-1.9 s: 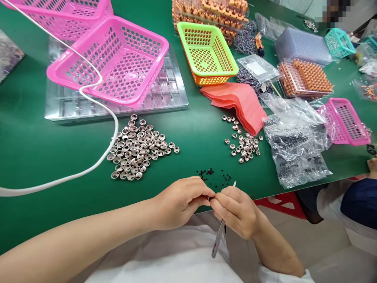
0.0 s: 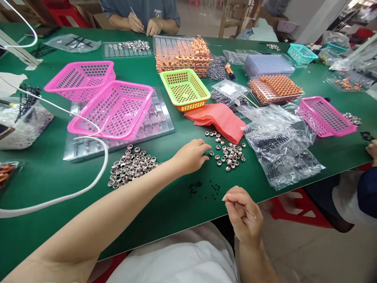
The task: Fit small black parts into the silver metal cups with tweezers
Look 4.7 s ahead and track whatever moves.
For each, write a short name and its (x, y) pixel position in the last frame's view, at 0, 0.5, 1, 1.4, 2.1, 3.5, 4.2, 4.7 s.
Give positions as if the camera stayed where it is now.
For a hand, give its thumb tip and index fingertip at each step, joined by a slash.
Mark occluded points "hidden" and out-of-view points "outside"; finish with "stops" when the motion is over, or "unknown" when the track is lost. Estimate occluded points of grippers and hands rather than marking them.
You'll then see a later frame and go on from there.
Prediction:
metal tweezers: (246, 211) (257, 205) (236, 191) (236, 192) (242, 196) (225, 204) (224, 204) (223, 207)
silver metal cup: (211, 153) (207, 163) (183, 195) (184, 195) (185, 193) (183, 190) (184, 192) (185, 193)
left hand: (206, 157)/(210, 150) (205, 166)/(208, 164) (182, 198)/(187, 195) (183, 197)/(187, 196) (186, 196)/(191, 192) (183, 193)/(189, 188) (184, 195)/(189, 192) (185, 196)/(189, 192)
right hand: (229, 203)/(227, 200) (249, 201)/(232, 196) (231, 192)/(226, 188) (226, 192)/(228, 189) (229, 194)/(232, 191) (215, 203)/(213, 200) (213, 204)/(210, 199) (212, 205)/(208, 201)

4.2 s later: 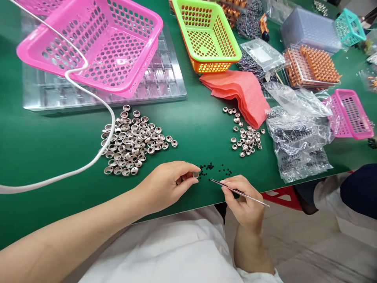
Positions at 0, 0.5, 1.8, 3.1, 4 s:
metal tweezers: (239, 193) (238, 195) (231, 200) hidden (215, 217)
silver metal cup: (196, 175) (196, 175) (197, 179) (199, 184) (201, 198)
left hand: (196, 178)/(200, 174) (196, 179)/(200, 175) (198, 183)/(199, 180) (204, 187)/(201, 184) (202, 198)/(205, 201)
right hand: (225, 189)/(226, 187) (223, 190)/(223, 188) (214, 192)/(214, 191) unknown

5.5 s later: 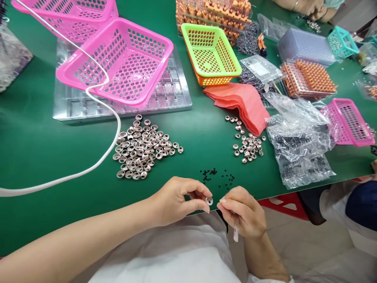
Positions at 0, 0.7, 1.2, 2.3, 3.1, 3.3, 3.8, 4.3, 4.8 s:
metal tweezers: (236, 222) (221, 223) (221, 228) (246, 211) (264, 209) (282, 210) (255, 185) (251, 187) (251, 188)
silver metal cup: (237, 153) (237, 153) (237, 153) (237, 153) (234, 154) (220, 165) (198, 175) (210, 190) (210, 188)
left hand: (210, 208)/(211, 201) (210, 207)/(212, 205) (210, 208)/(213, 209) (227, 162)/(228, 156) (233, 156)/(234, 154) (217, 168)/(219, 166) (196, 177)/(199, 176) (195, 174)/(201, 173) (210, 195)/(210, 187)
right hand: (222, 205)/(221, 204) (219, 217)/(207, 209) (218, 219)/(206, 213) (240, 199)/(243, 199) (253, 203)/(252, 200) (288, 213)/(263, 198) (247, 184)/(247, 180) (238, 184)/(240, 181) (239, 185)/(241, 181)

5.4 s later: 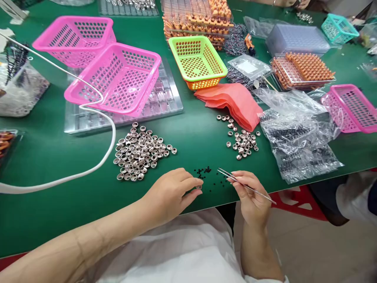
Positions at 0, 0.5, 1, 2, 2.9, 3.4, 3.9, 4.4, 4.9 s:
metal tweezers: (246, 186) (249, 180) (244, 183) (244, 183) (224, 193) (223, 194) (222, 200) (223, 200) (220, 205)
silver metal cup: (199, 187) (194, 180) (192, 175) (193, 176) (194, 180) stops
left hand: (199, 188)/(202, 185) (195, 181)/(197, 181) (194, 178)/(194, 177) (194, 179)/(194, 177) (197, 183)/(196, 180) stops
right hand: (235, 185)/(237, 180) (236, 179)/(239, 176) (232, 181)/(234, 179) (232, 181)/(234, 180) (211, 191)/(210, 187) (211, 191)/(208, 189) (209, 195)/(205, 192) (209, 194)/(206, 191) (206, 197)/(203, 196)

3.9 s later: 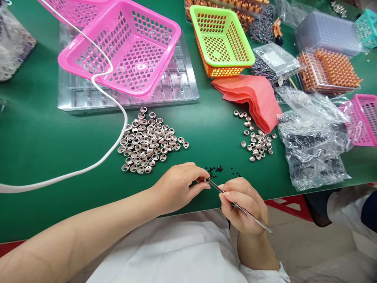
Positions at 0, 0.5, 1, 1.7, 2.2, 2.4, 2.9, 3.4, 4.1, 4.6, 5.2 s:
metal tweezers: (240, 207) (241, 206) (238, 212) (238, 214) (232, 218) (230, 220) (227, 215) (226, 220) (223, 217) (239, 221) (228, 221)
silver metal cup: (207, 180) (207, 180) (207, 180) (207, 180) (209, 185) (211, 191) (211, 197) (211, 198) (211, 198) (213, 198) (213, 201)
left hand: (211, 183)/(208, 181) (211, 183)/(208, 181) (210, 183)/(208, 182) (208, 185)/(208, 181) (211, 191)/(210, 187) (214, 198)/(212, 192) (213, 200)/(213, 200) (211, 201)/(213, 200) (211, 199)/(213, 201) (214, 204)/(215, 200) (214, 205)/(215, 202)

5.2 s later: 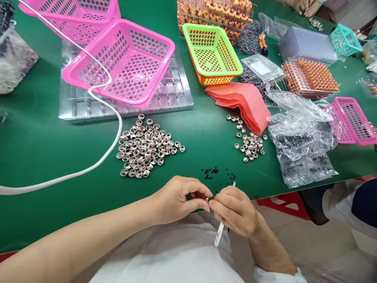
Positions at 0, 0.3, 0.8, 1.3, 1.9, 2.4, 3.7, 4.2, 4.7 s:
metal tweezers: (224, 219) (221, 219) (233, 216) (259, 207) (271, 210) (267, 196) (234, 200) (233, 201) hidden
silver metal cup: (237, 145) (237, 145) (237, 145) (237, 145) (233, 147) (197, 171) (200, 177) (203, 180) (201, 178)
left hand: (210, 205)/(211, 201) (209, 205)/(210, 204) (187, 176)/(188, 172) (225, 154)/(229, 143) (233, 150)/(234, 147) (199, 175)/(200, 170) (200, 178)/(206, 178) (204, 184)/(209, 179) (202, 183)/(203, 178)
right hand: (215, 208)/(208, 205) (214, 211)/(208, 210) (226, 203)/(225, 205) (245, 197)/(251, 199) (256, 202)/(257, 199) (272, 201)/(255, 190) (226, 202)/(223, 194) (225, 202)/(223, 196) unknown

